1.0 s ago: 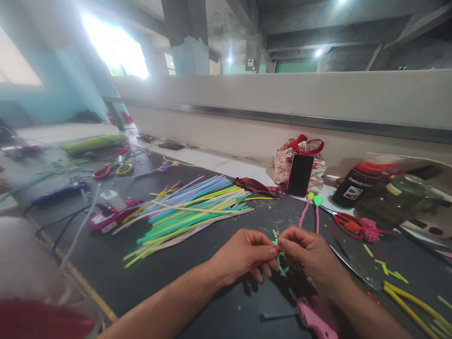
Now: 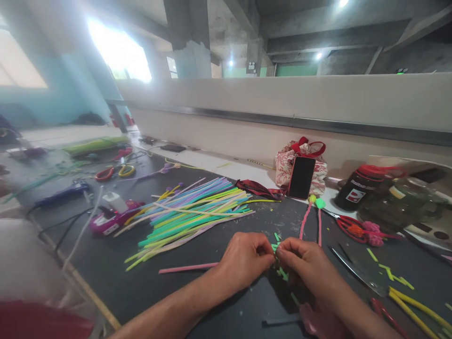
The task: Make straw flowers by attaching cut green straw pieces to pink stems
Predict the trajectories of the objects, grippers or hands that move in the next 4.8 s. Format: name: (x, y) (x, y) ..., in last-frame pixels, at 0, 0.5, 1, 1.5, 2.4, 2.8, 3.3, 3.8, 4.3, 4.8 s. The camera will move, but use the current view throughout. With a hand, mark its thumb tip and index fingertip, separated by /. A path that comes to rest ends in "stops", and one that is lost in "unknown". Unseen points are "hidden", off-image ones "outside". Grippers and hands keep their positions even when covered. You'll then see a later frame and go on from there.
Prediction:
pink pipe-cleaner stem: (208, 266) (196, 272) (190, 273) (206, 270) (208, 267) (237, 258) (273, 247) (274, 249) (277, 247) (254, 277)
left hand: (269, 258)/(272, 260) (284, 266)/(287, 256) (280, 261)/(279, 256) (269, 256)/(272, 258) (270, 252)/(271, 252) (274, 256)/(272, 257) (277, 245)/(272, 251) (277, 252)/(273, 254) (279, 251)/(276, 254) (284, 251)/(275, 250)
right hand: (276, 249)/(281, 264) (279, 254)/(288, 268) (278, 254)/(284, 266) (274, 250)/(281, 264) (276, 249)/(277, 260) (279, 251)/(276, 261) (282, 247)/(276, 242) (277, 251)/(276, 258) (282, 250)/(282, 259) (280, 244)/(281, 254)

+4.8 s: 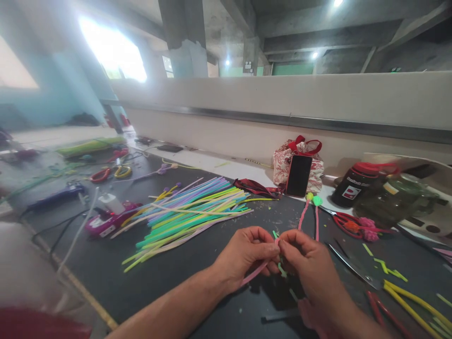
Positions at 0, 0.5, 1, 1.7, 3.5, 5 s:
pink pipe-cleaner stem: (253, 275) (257, 296) (246, 296) (238, 298) hidden (235, 286)
left hand: (282, 249)/(273, 248) (283, 246)/(276, 241) (278, 245)/(275, 245) (268, 249)/(275, 249) (276, 255)/(274, 257) (278, 244)/(273, 252)
right hand: (277, 242)/(278, 252) (275, 239)/(276, 251) (271, 250)/(272, 250) (273, 246)/(272, 252) (282, 268)/(274, 266) (281, 249)/(272, 247)

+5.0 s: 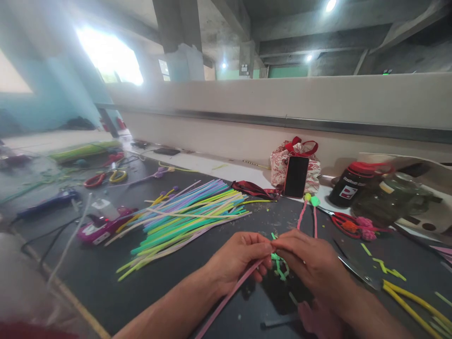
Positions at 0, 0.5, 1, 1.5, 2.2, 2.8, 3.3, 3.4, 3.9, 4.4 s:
pink pipe-cleaner stem: (233, 292) (227, 300) (226, 301) (213, 314) (209, 318) (231, 286) (227, 294) (231, 291) (220, 306) (222, 306)
left hand: (277, 247)/(272, 255) (279, 252)/(273, 260) (278, 253)/(274, 259) (278, 252)/(274, 258) (279, 258)/(272, 262) (271, 246)/(268, 239) (266, 245)/(270, 238) (266, 246)/(269, 242) (270, 256)/(270, 258) (273, 249)/(270, 256)
right hand: (279, 251)/(270, 250) (281, 255)/(277, 261) (279, 252)/(273, 256) (276, 252)/(276, 260) (275, 253)/(280, 263) (283, 236)/(277, 237) unknown

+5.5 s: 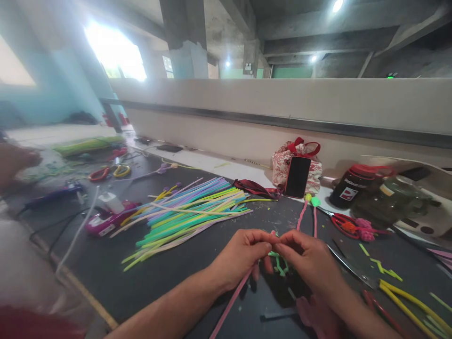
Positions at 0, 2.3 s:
pink pipe-cleaner stem: (237, 293) (252, 283)
pink hot glue gun: (315, 317) (332, 266)
left hand: (275, 249)/(281, 247) (271, 241)/(272, 239)
right hand: (276, 245)/(277, 250) (339, 271)/(306, 261)

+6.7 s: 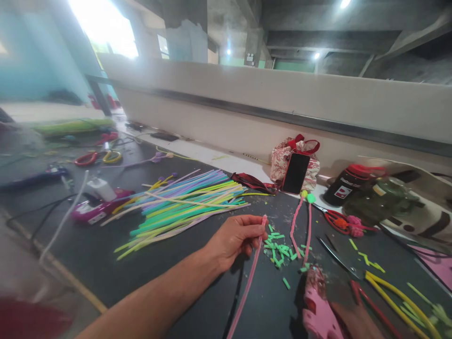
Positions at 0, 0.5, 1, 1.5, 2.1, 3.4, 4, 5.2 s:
pink pipe-cleaner stem: (250, 280) (251, 278) (250, 279) (250, 284) (256, 277) (259, 279) (258, 278) (247, 278)
short green straw piece: hidden hidden hidden hidden (292, 236) (280, 238) (279, 238) (280, 242)
left hand: (269, 230)/(266, 228) (268, 229)/(264, 232) (269, 231)/(265, 235) (272, 231)/(267, 234) (277, 237)/(273, 243) (280, 247)/(278, 249) (280, 249)/(277, 249) (282, 248)/(279, 252)

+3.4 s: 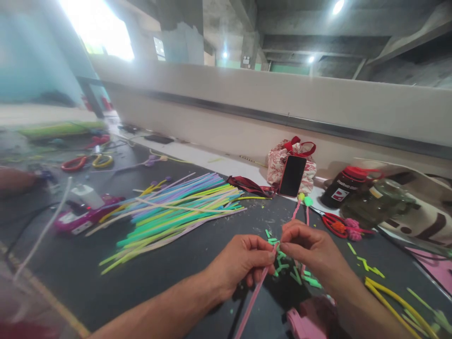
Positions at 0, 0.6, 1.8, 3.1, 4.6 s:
pink pipe-cleaner stem: (256, 292) (254, 291) (243, 292) (219, 303) (190, 327)
right hand: (281, 247)/(284, 250) (279, 245)/(282, 247) (277, 243)/(282, 254) (287, 253)/(278, 249) (282, 254)/(277, 257)

